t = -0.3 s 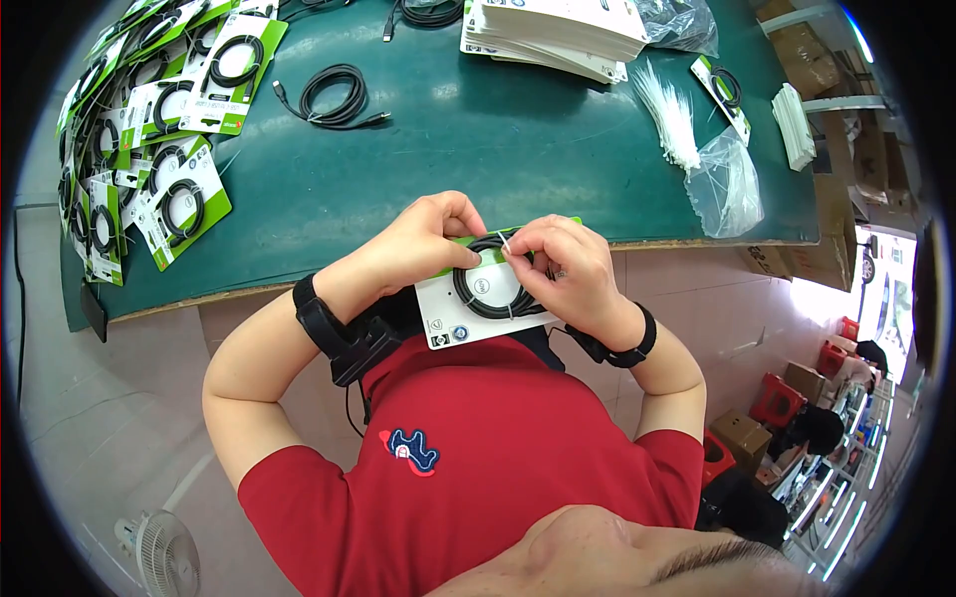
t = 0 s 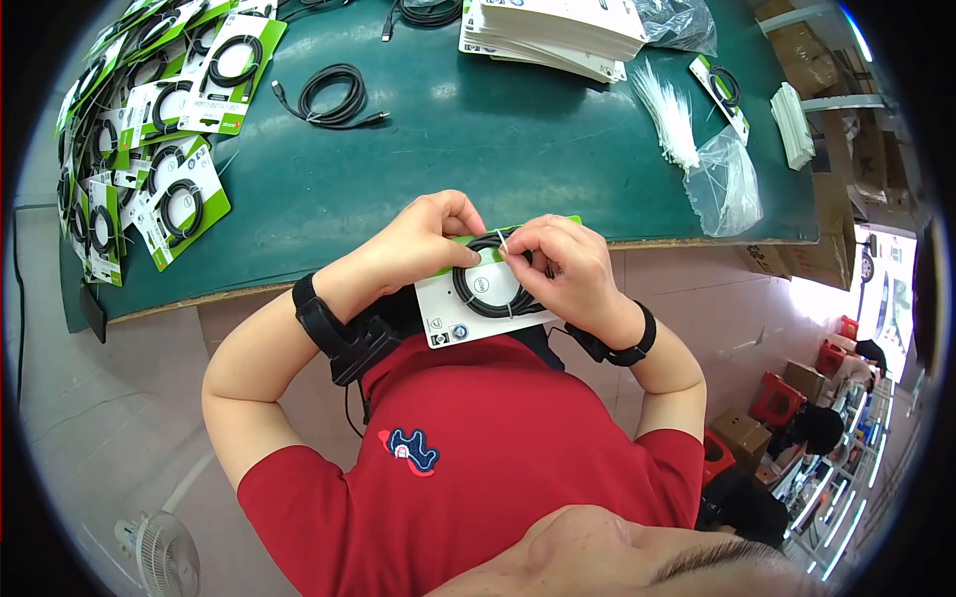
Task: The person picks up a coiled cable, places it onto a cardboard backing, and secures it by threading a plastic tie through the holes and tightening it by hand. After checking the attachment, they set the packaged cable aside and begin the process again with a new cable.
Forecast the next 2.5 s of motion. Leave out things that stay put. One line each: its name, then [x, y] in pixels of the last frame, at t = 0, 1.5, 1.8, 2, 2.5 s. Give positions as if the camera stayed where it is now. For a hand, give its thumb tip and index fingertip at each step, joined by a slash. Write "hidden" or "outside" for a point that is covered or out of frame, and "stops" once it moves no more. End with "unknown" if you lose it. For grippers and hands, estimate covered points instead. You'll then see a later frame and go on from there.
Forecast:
green and white cardboard backing: [493, 288] [562, 239] [557, 246] stops
coiled black cable: [497, 278] [531, 245] [525, 253] stops
white plastic zip tie: [503, 242] [512, 197] [502, 210] stops
right hand: [511, 252]/[517, 251] [587, 214]/[551, 180] [575, 202]/[543, 182] [567, 227]/[550, 190] [553, 239]/[540, 193]

